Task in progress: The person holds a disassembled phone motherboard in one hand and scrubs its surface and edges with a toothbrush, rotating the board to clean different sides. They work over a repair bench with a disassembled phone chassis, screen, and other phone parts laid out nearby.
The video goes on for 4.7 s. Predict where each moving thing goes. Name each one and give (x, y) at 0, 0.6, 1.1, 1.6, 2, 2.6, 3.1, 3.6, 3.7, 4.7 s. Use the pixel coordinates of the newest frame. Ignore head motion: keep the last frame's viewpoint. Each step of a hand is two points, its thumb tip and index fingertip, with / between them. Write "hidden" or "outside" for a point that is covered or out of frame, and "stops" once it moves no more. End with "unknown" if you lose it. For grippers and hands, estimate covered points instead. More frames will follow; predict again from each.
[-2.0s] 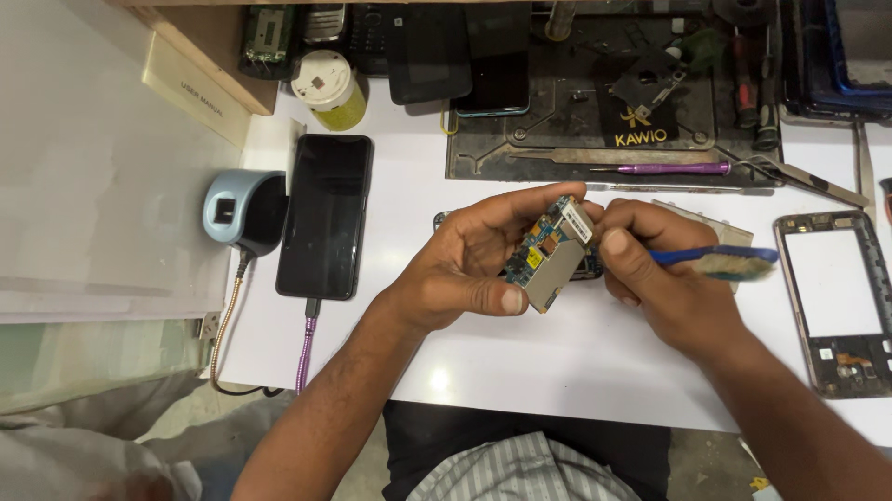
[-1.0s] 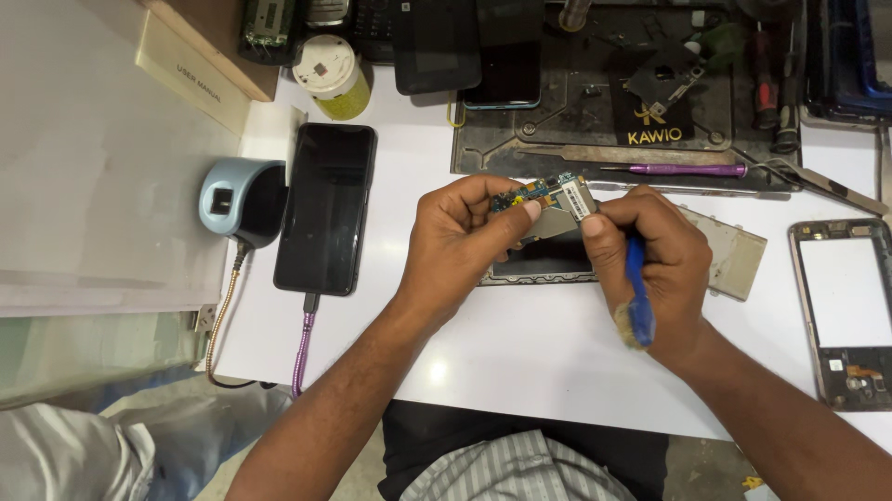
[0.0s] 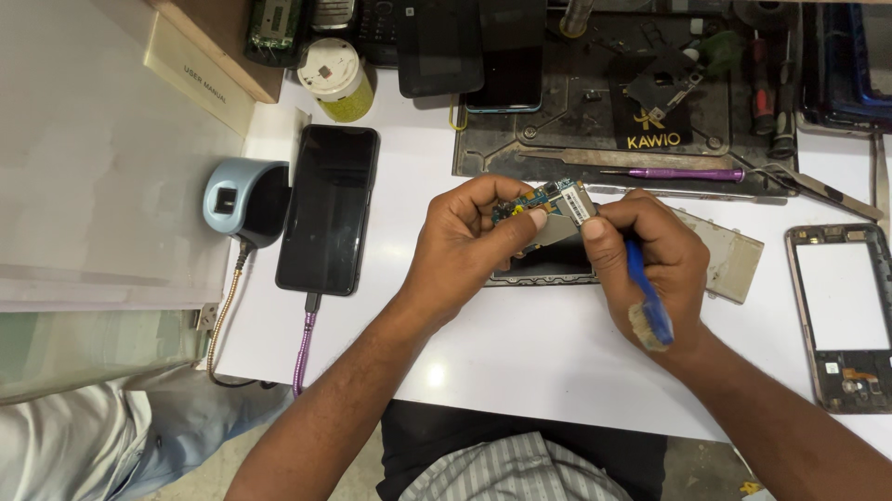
phone motherboard: (552, 213) (554, 213) (556, 207) (555, 252) (545, 246) (543, 237) (535, 235) (511, 209) stops
blue toothbrush: (638, 274) (638, 276) (645, 271) (705, 250) (664, 209) (614, 239) (619, 221) (624, 220) (620, 232) (651, 198)
left hand: (538, 218)/(540, 212) (537, 219)/(541, 210) (537, 220)/(540, 207) (524, 309)/(575, 195) (527, 308)/(565, 194) (533, 301)/(561, 189) (527, 293)/(554, 183) (498, 269)/(528, 153) (500, 269)/(526, 153) (487, 270)/(529, 151)
right hand: (587, 224)/(589, 230) (590, 225)/(591, 230) (594, 222)/(596, 228) (613, 236)/(589, 252) (632, 238)/(625, 183) (592, 253)/(608, 227) (595, 230)/(617, 210) (610, 223)/(613, 209) (603, 234)/(608, 219) (628, 191)/(636, 201)

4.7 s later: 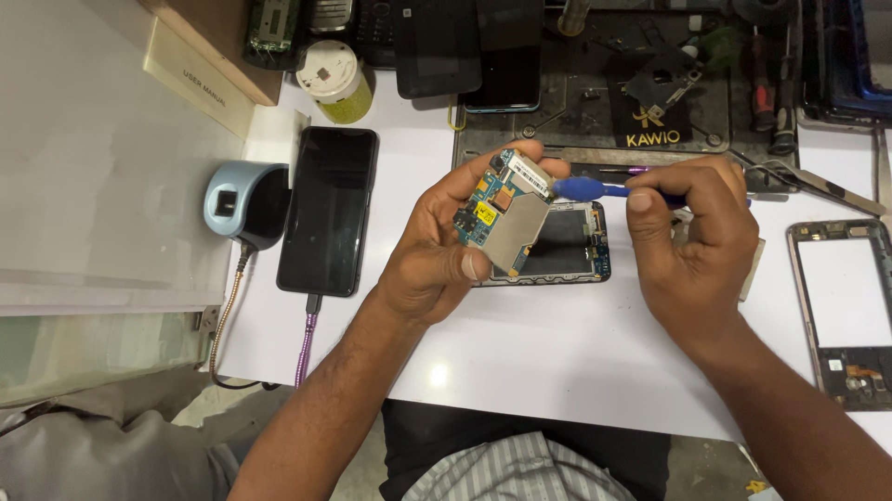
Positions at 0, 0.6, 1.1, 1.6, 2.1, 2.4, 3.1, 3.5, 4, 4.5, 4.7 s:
phone motherboard: (505, 213) (509, 216) (518, 239) (520, 255) (548, 249) (545, 245) (554, 271) (548, 281) stops
blue toothbrush: (651, 196) (667, 194) (683, 186) (681, 201) (674, 239) (665, 252) (708, 243) (690, 248) (690, 248) (695, 252) (681, 254)
left hand: (486, 270)/(528, 150) (485, 271)/(531, 151) (480, 295)/(540, 178) (474, 312)/(551, 195) (548, 273)/(577, 200) (555, 268)/(566, 196) (542, 348)/(576, 216) (540, 354)/(572, 226) stops
right hand: (627, 189)/(636, 199) (638, 185)/(653, 189) (684, 183)/(673, 187) (687, 197)/(667, 193) (628, 243)/(598, 244) (604, 251)/(597, 250) (624, 262)/(604, 267) (606, 267)/(601, 267) (598, 268)/(601, 271) (608, 268)/(597, 266) (600, 268)/(594, 265)

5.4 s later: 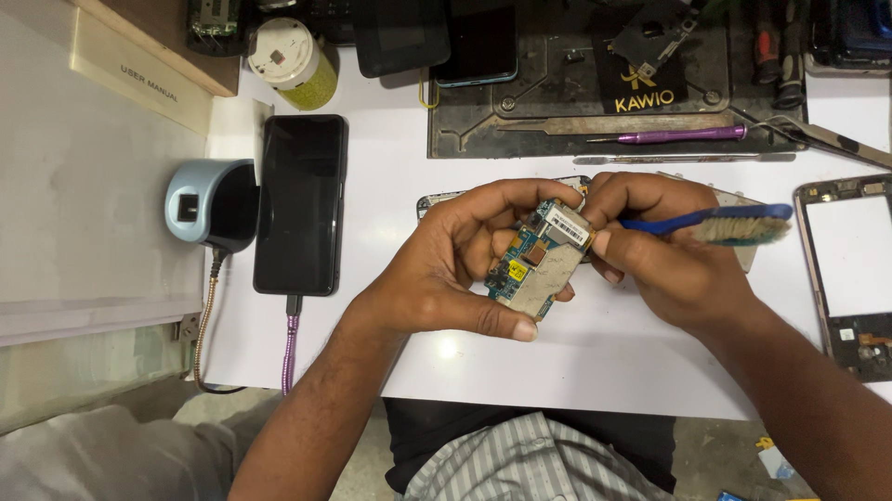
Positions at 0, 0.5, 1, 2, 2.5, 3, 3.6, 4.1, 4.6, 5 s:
phone motherboard: (539, 260) (529, 232) (513, 210) (509, 210) (526, 218) (516, 207) (493, 193) (483, 187) (479, 184) (502, 198)
blue toothbrush: (680, 223) (625, 183) (612, 182) (603, 186) (620, 176) (620, 166) (603, 186) (594, 202) (584, 225) (600, 192)
left hand: (530, 338)/(567, 196) (532, 306)/(545, 166) (529, 290)/(521, 144) (521, 294)/(520, 146) (538, 290)/(540, 159) (521, 283)/(526, 148) (507, 279)/(498, 125) (502, 274)/(485, 124) (500, 267)/(480, 121) (517, 279)/(508, 131)
right hand: (601, 243)/(588, 237) (657, 174)/(602, 191) (599, 185)/(596, 192) (587, 187)/(590, 187) (598, 175)/(598, 183) (599, 164)/(603, 171) (587, 191)/(592, 190) (576, 210)/(582, 202) (564, 229)/(566, 233) (587, 197)/(601, 189)

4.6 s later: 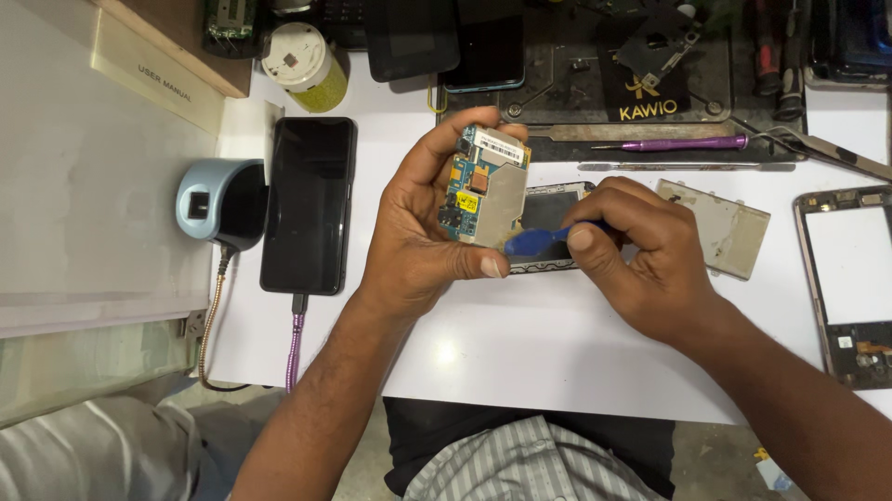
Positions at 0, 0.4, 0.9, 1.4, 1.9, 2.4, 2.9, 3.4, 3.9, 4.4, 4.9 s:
phone motherboard: (485, 188) (507, 203) (525, 210) (524, 206) (519, 189) (507, 185) (502, 182) (510, 173) (534, 182) (568, 180) (568, 248)
blue toothbrush: (587, 231) (603, 198) (591, 220) (594, 212) (598, 203) (613, 192) (613, 194) (630, 177) (634, 215) (697, 157) (692, 192)
left hand: (504, 270)/(487, 126) (521, 282)/(513, 137) (535, 288)/(536, 147) (538, 278)/(533, 139) (539, 257)/(518, 134) (532, 241)/(501, 130) (528, 235)/(499, 119) (537, 225)/(488, 115) (570, 233)/(509, 126) (539, 189)/(541, 142) (540, 308)/(609, 168)
right hand: (567, 234)/(569, 239) (590, 203)/(604, 196) (575, 230)/(597, 211) (583, 214)/(603, 204) (590, 207)/(609, 200) (607, 194)/(617, 191) (602, 196)/(615, 195) (622, 173)/(639, 183) (586, 211)/(591, 202) (628, 147)/(621, 172) (599, 187)/(576, 194)

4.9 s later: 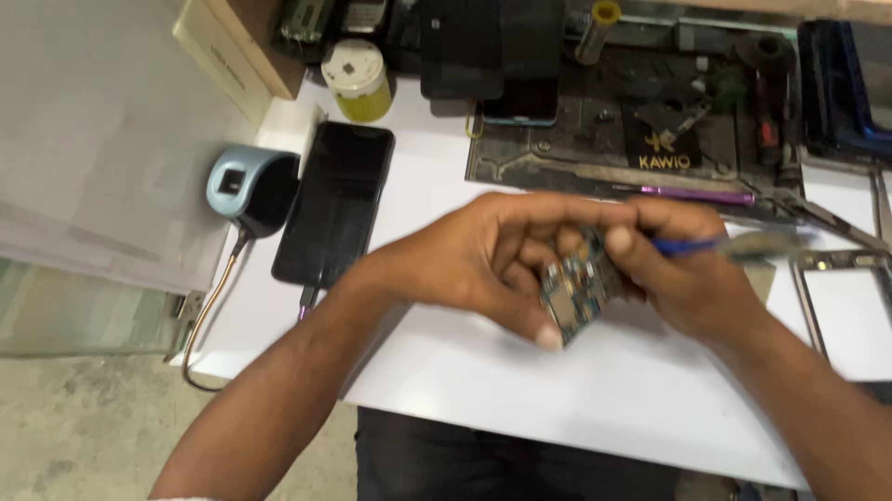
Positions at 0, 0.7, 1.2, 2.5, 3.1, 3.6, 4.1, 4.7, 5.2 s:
phone motherboard: (577, 285) (579, 252) (633, 163) (577, 245) (573, 244) (556, 213) (538, 197) (556, 222) (571, 243)
blue toothbrush: (697, 246) (737, 229) (725, 153) (653, 253) (654, 245) (640, 260) (628, 274) (628, 295) (628, 276)
left hand: (551, 337)/(624, 211) (572, 308)/(602, 188) (647, 225)/(629, 97) (570, 316)/(586, 172) (566, 314)/(575, 174) (561, 289)/(553, 145) (551, 270)/(527, 118) (565, 289)/(553, 159) (569, 317)/(571, 181)
right hand: (609, 233)/(584, 239) (665, 192)/(636, 230) (742, 161)/(683, 158) (654, 254)/(655, 238) (652, 248)/(651, 238) (622, 267)/(616, 249) (613, 276)/(618, 260) (610, 299)/(611, 272) (610, 284)/(617, 257)

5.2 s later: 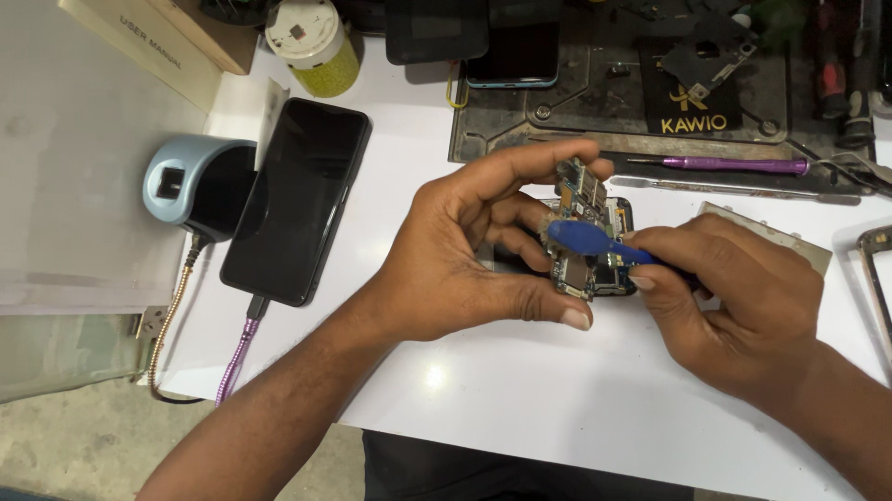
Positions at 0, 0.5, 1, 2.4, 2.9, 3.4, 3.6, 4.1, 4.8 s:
phone motherboard: (578, 230) (526, 178) (557, 213) (556, 227) (574, 251) (581, 259) (577, 259) (571, 253) (567, 251)
blue toothbrush: (648, 260) (656, 251) (654, 245) (655, 243) (660, 240) (672, 228) (674, 223) (681, 214) (681, 223)
left hand: (577, 315)/(578, 155) (534, 287)/(525, 94) (547, 309)/(560, 136) (552, 324)/(573, 150) (572, 335)/(594, 179) (555, 328)/(586, 185) (549, 327)/(581, 188) (544, 323)/(587, 178) (545, 329)/(581, 174)
right hand: (627, 269)/(635, 238) (632, 262)/(644, 241) (639, 256)/(648, 235) (634, 253)/(647, 238) (639, 250)/(650, 232) (659, 242)/(675, 223) (660, 242)/(682, 219) (670, 235)/(699, 224) (667, 245)/(694, 228)

